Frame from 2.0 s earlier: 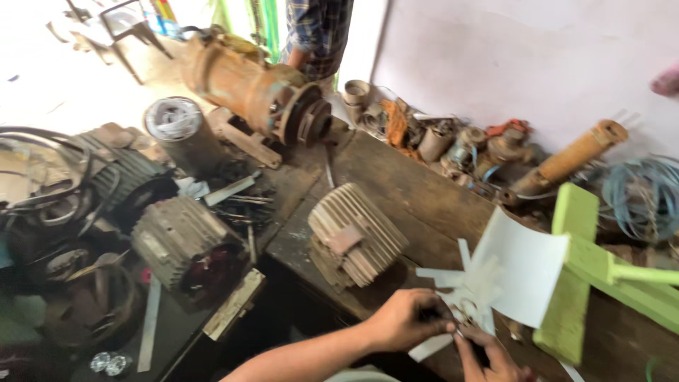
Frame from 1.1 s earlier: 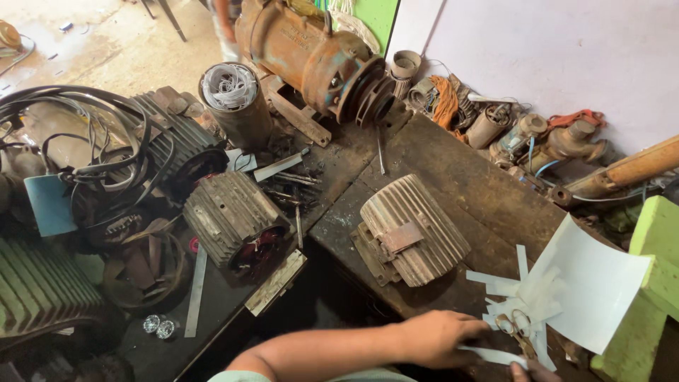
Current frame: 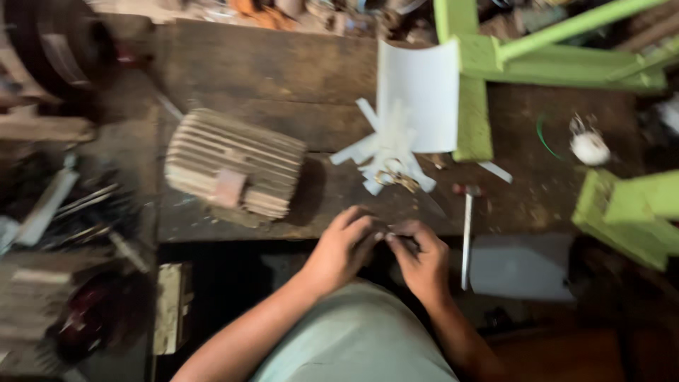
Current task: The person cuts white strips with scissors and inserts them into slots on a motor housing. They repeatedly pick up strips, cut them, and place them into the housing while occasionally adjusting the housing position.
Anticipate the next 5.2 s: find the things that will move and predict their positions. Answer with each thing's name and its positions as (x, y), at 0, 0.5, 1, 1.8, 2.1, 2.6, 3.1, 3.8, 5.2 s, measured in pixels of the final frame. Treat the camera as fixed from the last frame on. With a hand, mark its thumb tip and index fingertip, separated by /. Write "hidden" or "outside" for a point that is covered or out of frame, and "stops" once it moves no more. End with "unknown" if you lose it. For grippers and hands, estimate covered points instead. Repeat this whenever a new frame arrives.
brass-handled scissors: (408, 184) (408, 184) (408, 193) (396, 219) (401, 205) (436, 227) (443, 235) (396, 214) (421, 187)
white insulation strip: (382, 236) (387, 234) (355, 200) (362, 197) (357, 196) (402, 229) (406, 235) (358, 200) (376, 213)
left hand: (377, 238)/(379, 227) (385, 229)/(387, 216) (377, 226)/(382, 211) (379, 230)/(383, 211) (386, 225)/(388, 215) (398, 274)/(401, 264) (409, 226)/(404, 213) (377, 232)/(383, 212) (364, 205)/(367, 192)
right hand: (393, 234)/(398, 228) (399, 235)/(403, 233) (406, 197)/(413, 188) (400, 216)/(398, 203) (395, 201)/(399, 198) (404, 215)/(403, 213) (417, 219)/(416, 212) (392, 213)/(399, 209) (384, 210)/(391, 189)

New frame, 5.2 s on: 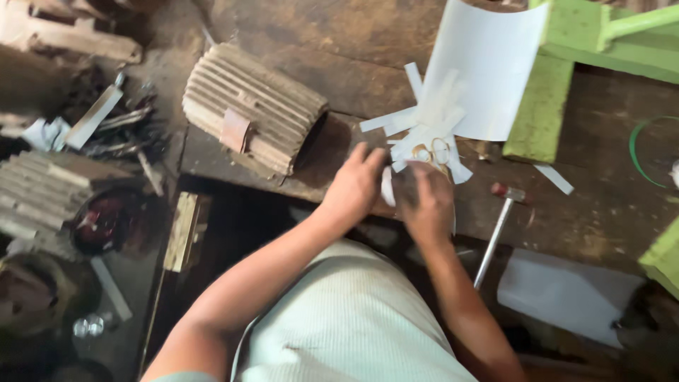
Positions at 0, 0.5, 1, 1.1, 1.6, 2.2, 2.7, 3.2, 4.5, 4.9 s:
beige finned motor housing: (255, 110) (255, 110) (255, 110) (255, 110) (255, 110) (255, 110) (255, 110) (255, 110) (333, 143) (344, 153)
white insulation strip: (388, 187) (335, 168) hidden hidden hidden hidden hidden (320, 147) hidden hidden
left hand: (378, 176)/(385, 162) (315, 187)/(310, 179) (287, 211)/(280, 205) (287, 211)/(279, 206) (290, 209)/(283, 205) (292, 211)/(286, 207) (282, 210)/(275, 205) (262, 180)/(254, 172) (255, 173)/(249, 157) (266, 158)/(271, 157)
right hand: (399, 187)/(410, 164) (329, 173)/(333, 156) (310, 145)/(313, 138) (309, 145)/(312, 135) (309, 146)/(312, 128) (310, 150)/(307, 133) (313, 147)/(314, 132) (323, 160)/(324, 144) (388, 133)/(382, 130) (399, 139)/(393, 137)

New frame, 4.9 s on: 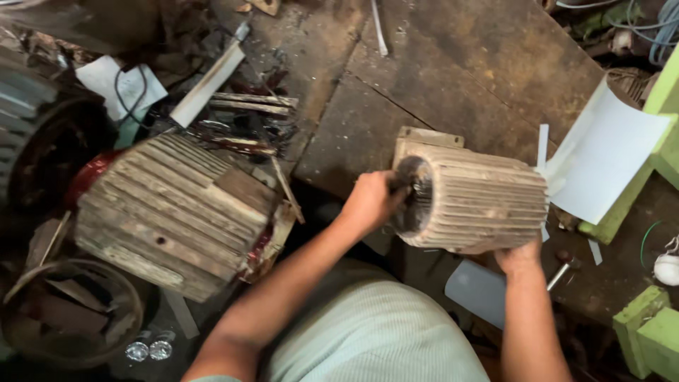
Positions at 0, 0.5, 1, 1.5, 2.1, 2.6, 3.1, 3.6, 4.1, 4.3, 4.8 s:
beige finned motor housing: (470, 198) (472, 200) (473, 200) (472, 201) (459, 166) (454, 159) stops
white insulation strip: hidden hidden hidden hidden hidden (481, 213) (515, 200) (566, 224) (567, 303) (567, 299) (543, 308)
white insulation strip: hidden hidden hidden hidden hidden (491, 223) (525, 212) (546, 232) stops
left hand: (406, 190)/(404, 186) (416, 195)/(404, 195) (419, 200)/(401, 197) (436, 226)/(418, 178) (451, 103)/(442, 101) (467, 257)/(480, 252) (527, 267)/(538, 254) (578, 298)/(598, 283) (584, 319)/(593, 311) (586, 321)/(597, 316) (595, 320)/(585, 300)
right hand: (525, 202)/(509, 191) (528, 203)/(506, 193) (526, 203)/(506, 193) (551, 209)/(520, 185) (480, 205)/(494, 191) (450, 255)/(462, 240) (555, 219)/(571, 213) (606, 252)/(622, 244) (592, 330)/(607, 327) (589, 325)/(602, 324) (584, 310)/(595, 307)

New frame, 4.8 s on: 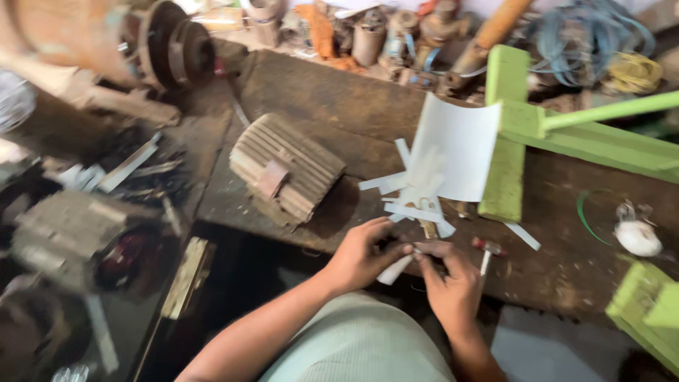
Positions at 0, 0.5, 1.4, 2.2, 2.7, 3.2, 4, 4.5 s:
brass-handled scissors: (428, 227) (428, 227) (428, 227) (428, 227) (439, 231) (406, 251) (412, 235) (448, 236)
white insulation strip: (396, 268) (379, 256) (371, 266) (386, 266) (372, 227) (378, 228) (378, 227) (385, 227)
white insulation strip: (413, 213) (413, 213) (413, 213) (413, 213) (413, 213) (420, 222) (432, 235) (453, 223)
left hand: (410, 252)/(401, 239) (378, 267)/(383, 234) (369, 255)/(373, 246) (395, 256)/(392, 248) (386, 259)/(392, 250) (383, 264)/(395, 241) (388, 263)/(396, 244) (383, 263)/(393, 256)
right hand: (417, 253)/(423, 247) (389, 257)/(398, 253) (382, 269)/(389, 262) (402, 264)/(403, 262) (434, 223)/(446, 219) (404, 252)/(409, 246) (407, 233)/(413, 230) (426, 233)/(425, 236)

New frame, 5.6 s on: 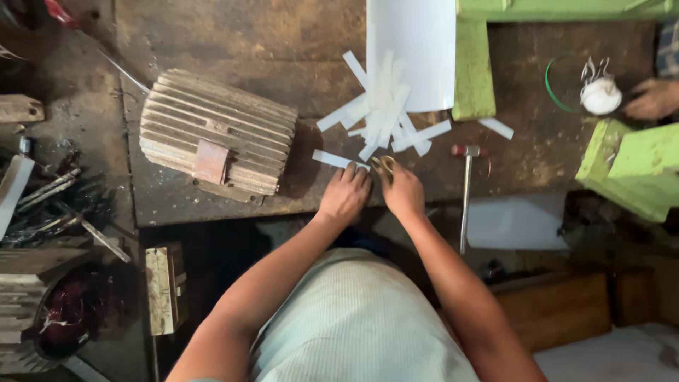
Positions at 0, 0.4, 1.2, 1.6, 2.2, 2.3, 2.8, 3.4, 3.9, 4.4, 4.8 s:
brass-handled scissors: (386, 169) (382, 167) (394, 139) (405, 147) stops
white insulation strip: (339, 161) (340, 163) (322, 174) (347, 173) (361, 181) (354, 181) (310, 191) hidden hidden hidden hidden
left hand: (365, 189)/(366, 176) (360, 199)/(366, 173) (356, 167)/(359, 146) (338, 181)/(335, 165) (349, 162)/(339, 157) (339, 167)/(328, 166) (292, 201)/(288, 192) (257, 237)/(249, 229) (255, 245)/(248, 236) (259, 243)/(252, 235) (269, 240)/(264, 232)
right hand: (379, 170)/(387, 164) (377, 164)/(379, 153) (384, 141)/(397, 132) (373, 169)/(380, 160) (353, 182)/(361, 163) (343, 183)/(351, 163) (310, 198)/(307, 182) (271, 163)/(272, 151) (271, 164)/(272, 153) (268, 167)/(269, 156) (270, 159)/(272, 130)

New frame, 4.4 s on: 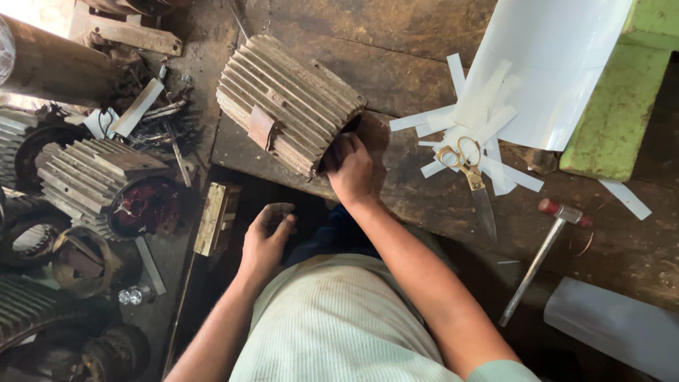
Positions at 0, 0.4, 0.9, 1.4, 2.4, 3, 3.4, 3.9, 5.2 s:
left hand: (292, 217)/(291, 208) (302, 218)/(302, 209) (295, 221)/(295, 210) (291, 211)/(291, 202) (213, 70)/(231, 72) (218, 66)/(246, 91) (221, 68)/(242, 93) (291, 187)/(282, 182) (388, 218)/(392, 208)
right hand: (328, 151)/(332, 140) (332, 143)/(345, 117) (330, 150)/(333, 139) (334, 163)/(339, 144) (329, 158)/(330, 145) (334, 173)/(323, 150) (384, 170)/(395, 152) (417, 170)/(430, 151) (402, 232)/(406, 223)

